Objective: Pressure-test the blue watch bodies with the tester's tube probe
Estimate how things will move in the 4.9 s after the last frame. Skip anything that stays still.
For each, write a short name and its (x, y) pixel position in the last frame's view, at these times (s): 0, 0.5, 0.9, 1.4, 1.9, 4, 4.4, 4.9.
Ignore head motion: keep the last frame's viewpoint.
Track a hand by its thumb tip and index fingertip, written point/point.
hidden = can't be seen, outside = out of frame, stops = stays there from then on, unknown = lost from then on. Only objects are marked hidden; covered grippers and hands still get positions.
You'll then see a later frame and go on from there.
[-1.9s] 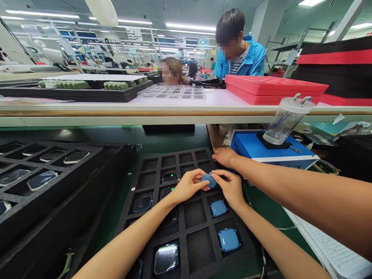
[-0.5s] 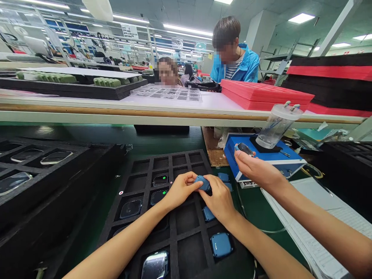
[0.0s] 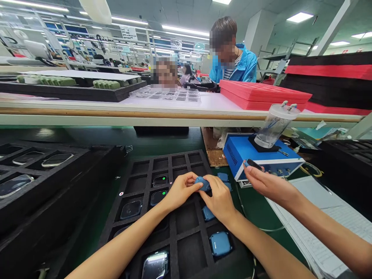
blue watch body: (202, 184) (201, 187) (239, 232) (284, 241) (271, 235) (305, 203) stops
thin clear tube probe: (272, 229) (272, 229) (272, 229) (272, 229) (272, 229) (265, 224) (279, 229) (286, 230)
left hand: (204, 184)/(201, 184) (203, 191)/(202, 187) (206, 204)/(212, 195) (206, 198)/(211, 196) (204, 196)/(209, 195) (241, 192)/(246, 190) (226, 186)/(226, 184) (227, 189)/(226, 181)
right hand: (202, 187)/(201, 180) (207, 192)/(201, 184) (251, 238)/(239, 233) (295, 248)/(285, 238) (283, 237)/(272, 233) (288, 206)/(287, 209) (294, 208)/(288, 214) (299, 212)/(302, 213)

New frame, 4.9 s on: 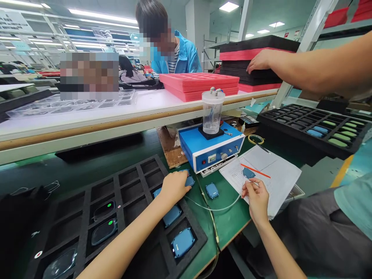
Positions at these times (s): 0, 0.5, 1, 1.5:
blue watch body: (249, 173) (248, 173) (251, 178) (209, 187)
thin clear tube probe: (219, 209) (221, 210) (212, 217) (212, 217)
left hand: (188, 186)/(187, 178) (186, 178)/(186, 175) (182, 176)/(181, 170) (185, 188)/(185, 179)
right hand: (245, 181)/(249, 181) (251, 171)/(251, 168) (246, 179)/(250, 172) (210, 193)/(213, 185)

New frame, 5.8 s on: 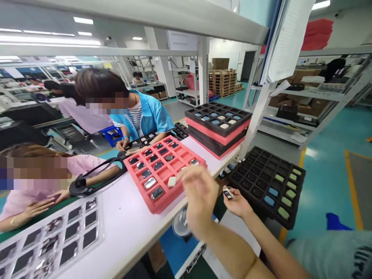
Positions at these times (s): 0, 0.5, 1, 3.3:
blue watch body: hidden outside outside (139, 265)

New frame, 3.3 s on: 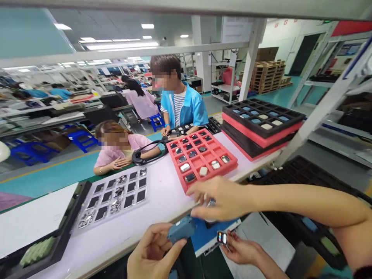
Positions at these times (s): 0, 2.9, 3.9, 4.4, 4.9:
blue watch body: (182, 229) hidden outside outside outside
right hand: (194, 210)/(186, 196) (122, 270)/(126, 270) outside (83, 232)/(87, 232) (76, 229)/(83, 221)

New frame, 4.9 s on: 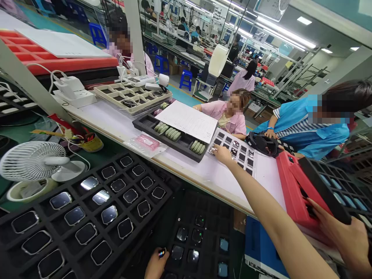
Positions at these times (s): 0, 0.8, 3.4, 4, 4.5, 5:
blue watch body: (162, 253) (162, 253) hidden (168, 248) (168, 251) hidden
right hand: (213, 151)/(215, 149) (220, 151)/(221, 153) (216, 152)/(217, 150) (213, 151)/(215, 149) (219, 147)/(220, 149) (208, 261)/(211, 264)

